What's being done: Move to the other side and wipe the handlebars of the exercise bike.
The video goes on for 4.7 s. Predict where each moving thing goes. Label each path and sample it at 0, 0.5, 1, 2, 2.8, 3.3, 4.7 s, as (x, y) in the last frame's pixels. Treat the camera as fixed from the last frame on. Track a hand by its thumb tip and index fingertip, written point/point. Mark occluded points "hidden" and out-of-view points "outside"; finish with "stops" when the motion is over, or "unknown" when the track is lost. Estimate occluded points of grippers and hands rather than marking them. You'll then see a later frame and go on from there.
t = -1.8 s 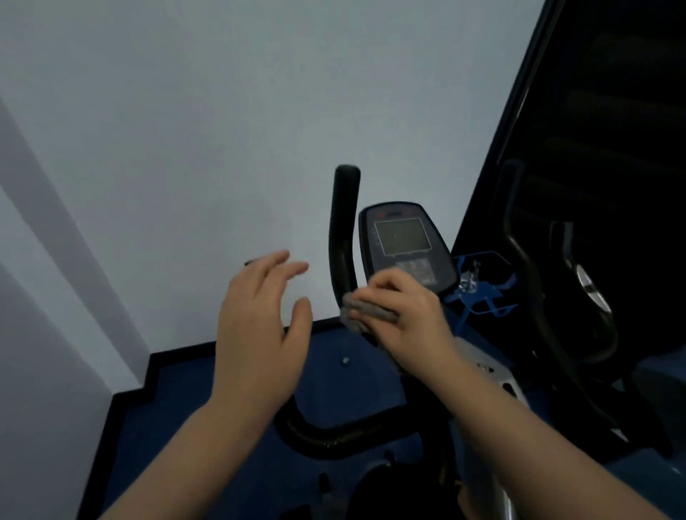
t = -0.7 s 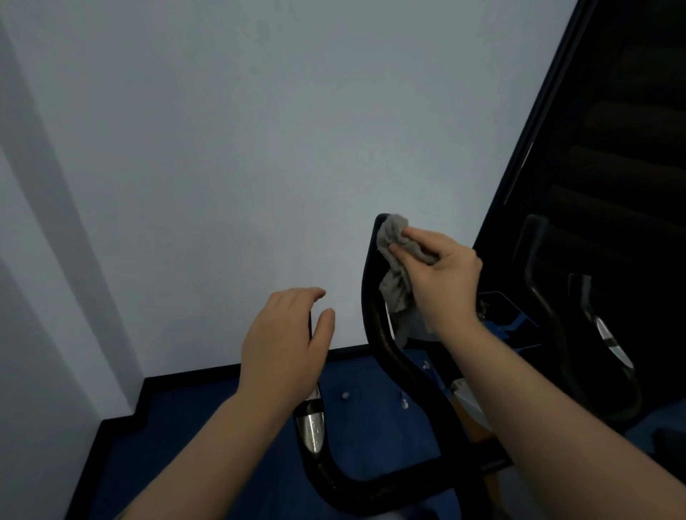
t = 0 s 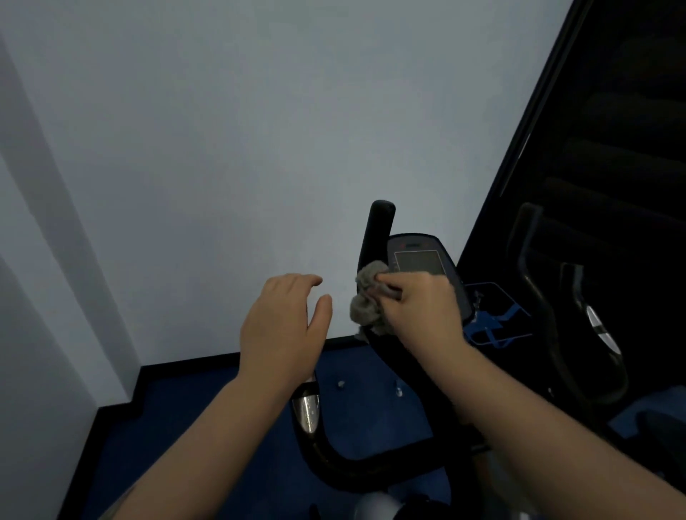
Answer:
grey rag: (370, 297) (367, 282) (457, 402) (477, 426) (429, 448) (379, 474) (294, 311)
left hand: (325, 293)/(320, 276) (325, 295)/(320, 276) (381, 377)/(366, 332) (408, 458)/(408, 425) (332, 483)/(339, 442) (297, 439)/(307, 405) (288, 367)/(282, 318)
right hand: (375, 290)/(378, 296) (371, 286)/(362, 277) (453, 411)/(434, 397) (476, 435)/(461, 410) (442, 486)/(414, 470) (382, 489)/(375, 472) (264, 286)/(265, 279)

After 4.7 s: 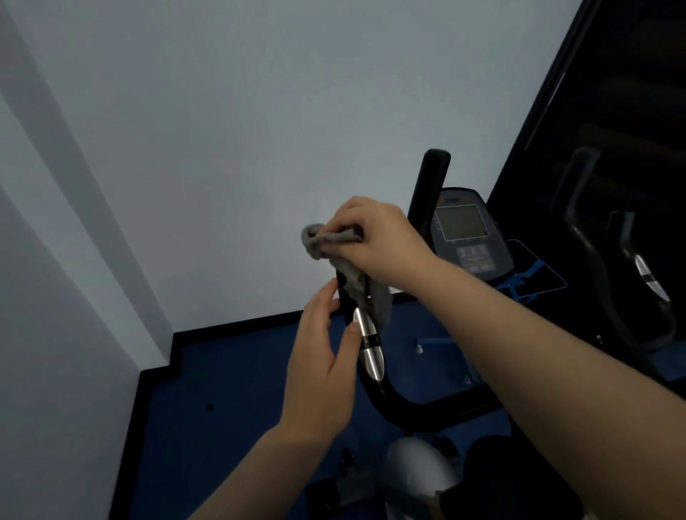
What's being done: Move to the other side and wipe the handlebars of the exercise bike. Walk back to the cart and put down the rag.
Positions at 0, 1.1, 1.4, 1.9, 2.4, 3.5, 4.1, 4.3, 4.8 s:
grey rag: (352, 268) (378, 350) (424, 413) (464, 414) (405, 417) outside hidden hidden hidden
left hand: (357, 321)/(346, 274) (355, 349)/(349, 309) (391, 365)/(390, 327) (394, 380)/(389, 333) (385, 358)/(394, 331) outside unknown
right hand: (321, 244)/(320, 237) (354, 343)/(366, 329) (412, 442)/(403, 416) (459, 437)/(451, 419) (392, 437)/(394, 418) outside unknown

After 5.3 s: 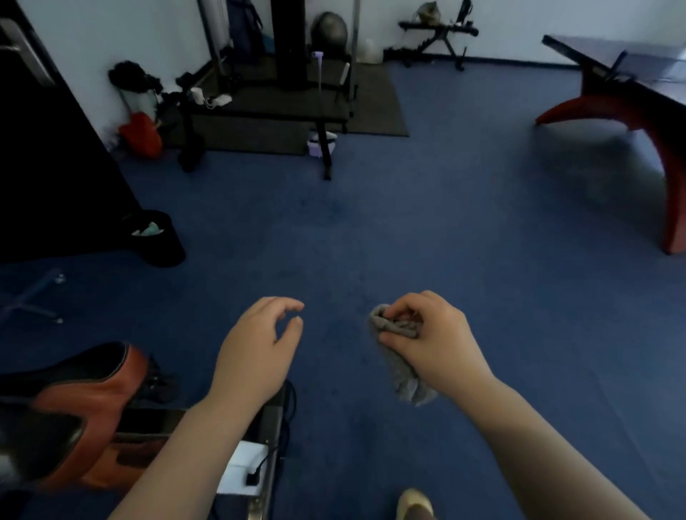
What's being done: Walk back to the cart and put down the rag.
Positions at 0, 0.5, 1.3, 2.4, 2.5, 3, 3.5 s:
grey rag: (398, 352) (383, 220) (237, 152) (19, 124) (8, 124) outside outside
left hand: (297, 315)/(305, 304) (311, 232)/(309, 223) (186, 159)/(180, 158) outside outside outside outside
right hand: (380, 335)/(386, 322) (368, 217)/(369, 205) (226, 152)/(220, 143) (12, 123)/outside outside outside outside

